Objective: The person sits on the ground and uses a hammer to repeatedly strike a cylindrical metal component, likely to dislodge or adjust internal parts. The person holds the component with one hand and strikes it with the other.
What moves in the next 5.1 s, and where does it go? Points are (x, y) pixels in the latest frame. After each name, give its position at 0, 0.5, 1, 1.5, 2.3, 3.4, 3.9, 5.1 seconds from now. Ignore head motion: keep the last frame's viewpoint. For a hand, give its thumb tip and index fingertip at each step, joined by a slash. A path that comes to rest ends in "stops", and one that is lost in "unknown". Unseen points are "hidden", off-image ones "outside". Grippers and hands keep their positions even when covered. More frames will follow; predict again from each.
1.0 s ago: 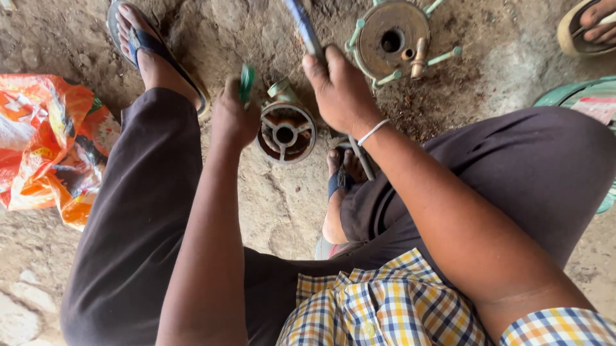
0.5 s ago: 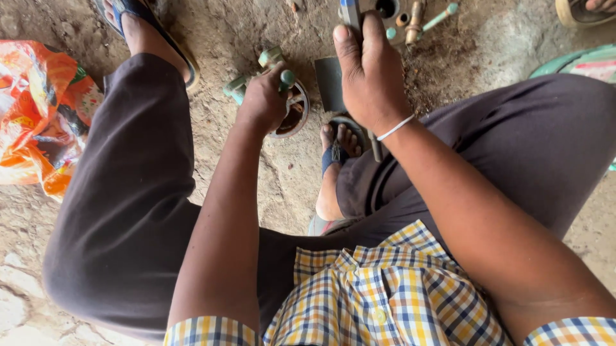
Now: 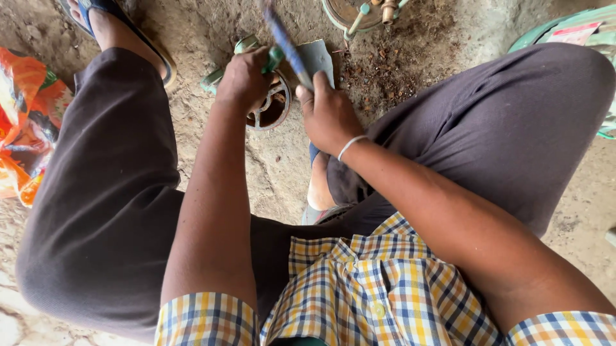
hammer with blue-wrapped metal handle: (294, 60) (271, 45) (248, 50) (203, 42) outside (282, 50) (305, 5) (307, 88)
green-handled screwdriver: (272, 60) (249, 50) (218, 59) (215, 66) (225, 65) (268, 53) (267, 48) (289, 81)
left hand: (276, 68)/(278, 55) (260, 57)/(254, 39) (239, 59)/(226, 45) (230, 66)/(215, 53) (241, 56)/(218, 47) (277, 64)/(272, 44) (268, 65)/(267, 46) (279, 91)/(283, 86)
right hand: (298, 88)/(312, 88) (284, 66)/(297, 56) (267, 67)/(280, 52) (237, 65)/(246, 50) (275, 14)/(289, 9) (295, 76)/(311, 71) (300, 47)/(313, 45) (302, 99)/(304, 107)

